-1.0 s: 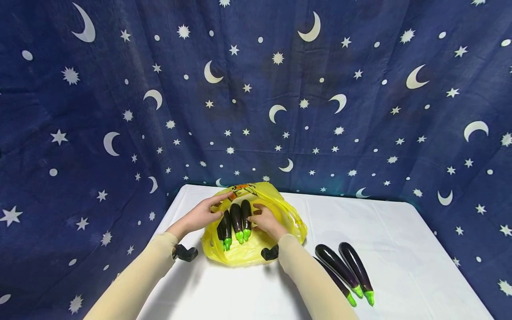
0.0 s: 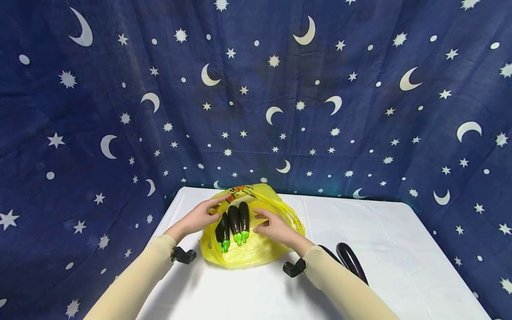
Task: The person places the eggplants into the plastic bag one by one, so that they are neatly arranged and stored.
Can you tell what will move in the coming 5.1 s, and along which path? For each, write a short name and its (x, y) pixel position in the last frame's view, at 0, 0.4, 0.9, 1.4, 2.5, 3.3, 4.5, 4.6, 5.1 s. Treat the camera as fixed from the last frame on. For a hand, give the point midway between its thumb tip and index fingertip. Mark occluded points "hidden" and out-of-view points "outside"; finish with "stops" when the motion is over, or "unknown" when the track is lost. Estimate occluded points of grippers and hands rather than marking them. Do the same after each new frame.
right hand: (254, 221) (259, 224) (271, 229) (288, 230) (328, 231) (344, 236) (356, 256) stops

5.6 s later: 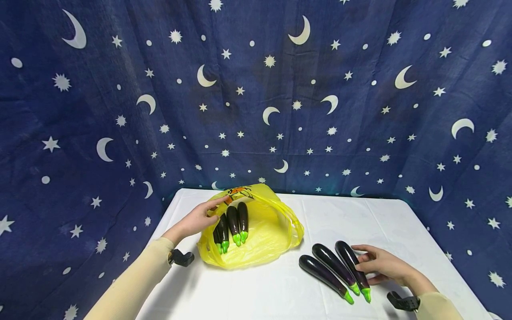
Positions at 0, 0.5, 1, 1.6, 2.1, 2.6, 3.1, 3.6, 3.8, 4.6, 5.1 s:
dark purple eggplant with green stem: (354, 267) (354, 266) (354, 266) (354, 266) (352, 256) (345, 248) (331, 240) (316, 236) (310, 235) (283, 232) (270, 233)
right hand: (358, 259) (357, 260) (356, 261) (357, 260) (357, 249) (350, 242) (337, 234) (321, 230) (314, 229) (287, 226) (274, 227)

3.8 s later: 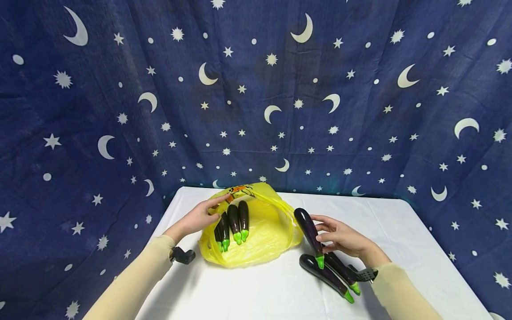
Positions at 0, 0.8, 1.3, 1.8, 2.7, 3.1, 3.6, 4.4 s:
dark purple eggplant with green stem: (310, 235) (284, 231) (271, 232) (261, 231) (255, 216) stops
right hand: (315, 229) (288, 225) (275, 226) (264, 226) (256, 211) stops

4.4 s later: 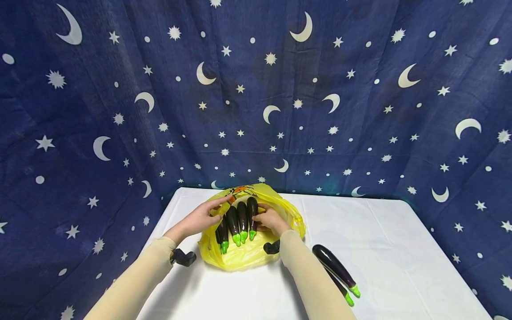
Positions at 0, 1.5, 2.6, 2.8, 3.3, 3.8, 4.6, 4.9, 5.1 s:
right hand: (255, 213) (256, 216) (286, 223) (297, 224) (315, 231) (326, 240) (336, 257) (337, 260) (338, 261)

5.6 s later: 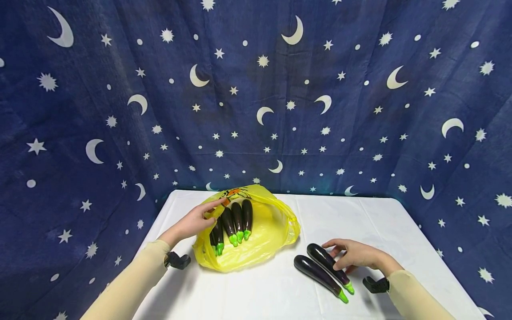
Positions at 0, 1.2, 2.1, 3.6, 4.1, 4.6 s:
dark purple eggplant with green stem: (330, 265) (330, 265) (330, 265) (330, 264) (332, 261) (328, 248)
right hand: (332, 260) (332, 262) (331, 262) (331, 262) (333, 257) (329, 244)

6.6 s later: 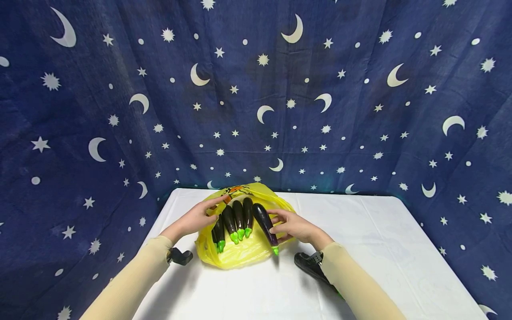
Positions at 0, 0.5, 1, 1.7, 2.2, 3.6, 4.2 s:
dark purple eggplant with green stem: (266, 226) (255, 220) (255, 216) stops
right hand: (269, 222) (259, 217) (257, 211) (261, 209) (261, 210) (260, 215) (257, 219)

